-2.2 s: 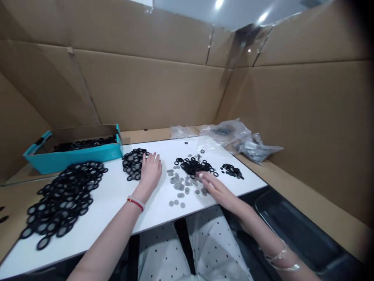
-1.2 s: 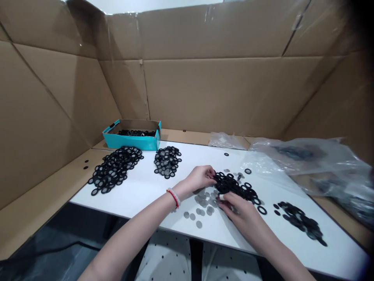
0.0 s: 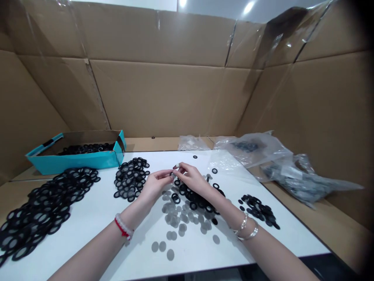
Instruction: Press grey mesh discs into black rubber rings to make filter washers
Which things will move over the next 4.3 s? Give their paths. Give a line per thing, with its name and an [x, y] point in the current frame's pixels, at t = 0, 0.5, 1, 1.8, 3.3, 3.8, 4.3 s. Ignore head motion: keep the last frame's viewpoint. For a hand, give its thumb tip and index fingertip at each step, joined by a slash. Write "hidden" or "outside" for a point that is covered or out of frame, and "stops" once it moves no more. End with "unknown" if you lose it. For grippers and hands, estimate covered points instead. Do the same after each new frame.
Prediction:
grey mesh disc: [175, 168] [172, 176] [169, 174] [172, 174] [172, 177] stops
left hand: [176, 178]/[175, 172] [175, 180]/[171, 174] [169, 172]/[169, 168] [173, 174]/[168, 172] [175, 179]/[174, 178] stops
right hand: [174, 171]/[176, 175] [172, 175]/[178, 179] [171, 174]/[176, 178] [173, 173]/[178, 180] [173, 181]/[178, 182] [175, 175]/[182, 182] [174, 182]/[176, 179]

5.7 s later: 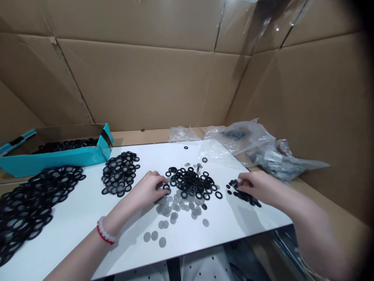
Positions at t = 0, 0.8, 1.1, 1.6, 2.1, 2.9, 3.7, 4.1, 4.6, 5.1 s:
black rubber ring: [166, 188] [172, 186] [170, 185] [174, 187] [175, 184] [175, 183] [175, 187] [177, 188] stops
grey mesh disc: hidden [190, 203] [188, 192] [176, 186] [176, 184] [175, 184] [176, 188] [177, 188] stops
left hand: [168, 190]/[170, 186] [173, 185]/[171, 185] [173, 184]/[169, 182] [175, 184]/[175, 183] [176, 185]/[175, 180] [175, 182]/[171, 178] [177, 188]/[173, 180] [179, 191]/[176, 184] stops
right hand: [240, 185]/[246, 190] [193, 205]/[197, 210] [190, 196]/[191, 202] [177, 184]/[180, 182] [179, 184]/[180, 177] [176, 186]/[180, 192] [178, 189]/[182, 196] [182, 185]/[186, 199] [181, 187]/[184, 200] [180, 188]/[184, 200]

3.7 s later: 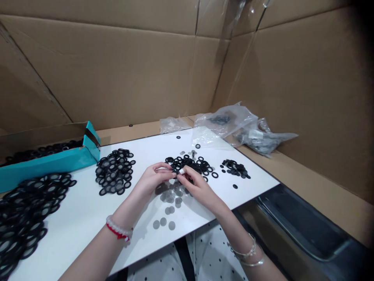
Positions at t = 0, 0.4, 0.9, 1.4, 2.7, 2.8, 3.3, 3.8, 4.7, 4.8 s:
left hand: [178, 175]/[172, 169] [181, 177]/[176, 171] [181, 177]/[175, 171] [181, 178]/[175, 172] [183, 171]/[183, 170] [183, 172]/[181, 172] [181, 173]/[179, 174] [183, 177]/[181, 179] [181, 181]/[177, 184] [180, 180]/[177, 183]
right hand: [180, 176]/[183, 181] [183, 172]/[188, 183] [182, 173]/[187, 185] [181, 175]/[186, 185] [187, 168]/[191, 178] [186, 169]/[190, 179] [183, 173]/[186, 183] [178, 180]/[180, 175] [180, 184]/[181, 177] [178, 185]/[182, 177]

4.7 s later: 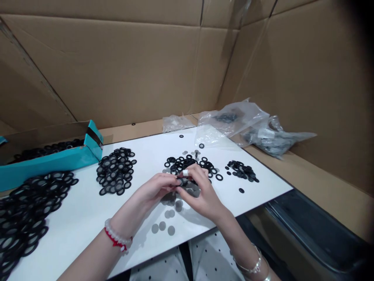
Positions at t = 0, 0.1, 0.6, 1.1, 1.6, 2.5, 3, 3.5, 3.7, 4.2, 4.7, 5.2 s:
black rubber ring: [181, 182] [180, 183] [118, 161] hidden hidden hidden hidden hidden hidden hidden hidden hidden
grey mesh disc: [181, 182] [180, 183] [118, 161] hidden hidden hidden hidden hidden hidden hidden hidden hidden
black rubber ring: hidden hidden [163, 179] [162, 179] [164, 162] [164, 159] [165, 161] [166, 160] [165, 160] stops
grey mesh disc: hidden hidden hidden [179, 174] [167, 158] [164, 159] [165, 161] [166, 160] [165, 161] stops
left hand: [182, 184]/[177, 187] [181, 182]/[178, 186] [119, 162]/[117, 159] [164, 181]/[166, 179] [168, 166]/[167, 160] [167, 160]/[162, 157] [169, 163]/[162, 160] [168, 162]/[164, 158] [170, 164]/[166, 159] [171, 164]/[166, 158] [168, 161]/[163, 158] [167, 162]/[161, 160]
right hand: [181, 187]/[182, 180] [178, 188]/[183, 180] [188, 183]/[185, 186] [182, 177]/[184, 179] [166, 163]/[168, 163] [166, 156]/[176, 162] [167, 158]/[175, 164] stops

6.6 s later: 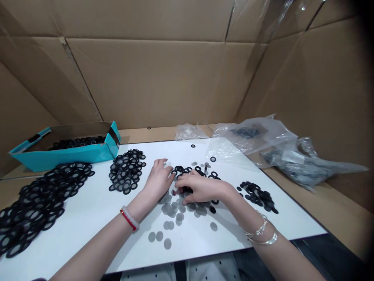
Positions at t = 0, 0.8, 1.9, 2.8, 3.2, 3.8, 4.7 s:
grey mesh disc: [175, 193] [176, 174] [174, 169] [173, 168] [175, 172] [170, 171] hidden
left hand: [174, 173]/[175, 172] [175, 172]/[172, 170] [174, 169]/[168, 165] [175, 169]/[170, 168] [177, 173]/[172, 170] [175, 170]/[169, 168] [168, 171]/[171, 165]
right hand: [183, 205]/[180, 199] [181, 180]/[181, 179] [174, 168]/[183, 174] [176, 169]/[182, 174] [176, 166]/[185, 174] [174, 174]/[178, 174] [182, 208]/[181, 205]

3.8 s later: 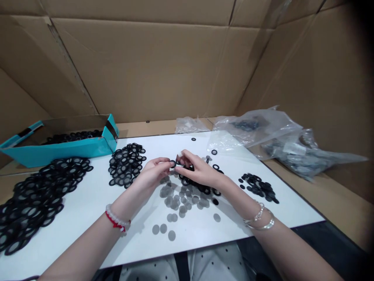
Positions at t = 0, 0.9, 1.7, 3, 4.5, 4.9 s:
black rubber ring: hidden hidden [174, 178] [172, 164] [174, 163] [173, 166]
grey mesh disc: hidden [179, 191] [179, 166] [173, 164] [174, 163] [173, 166]
left hand: [177, 163]/[171, 162] [170, 164]/[172, 159] [174, 177]/[172, 177] [174, 166]/[168, 161] [177, 165]/[172, 161] [178, 167]/[171, 161]
right hand: [177, 167]/[180, 167] [184, 201]/[184, 198] [180, 170]/[179, 172] [174, 164]/[182, 170] [177, 162]/[185, 168] [176, 163]/[186, 172]

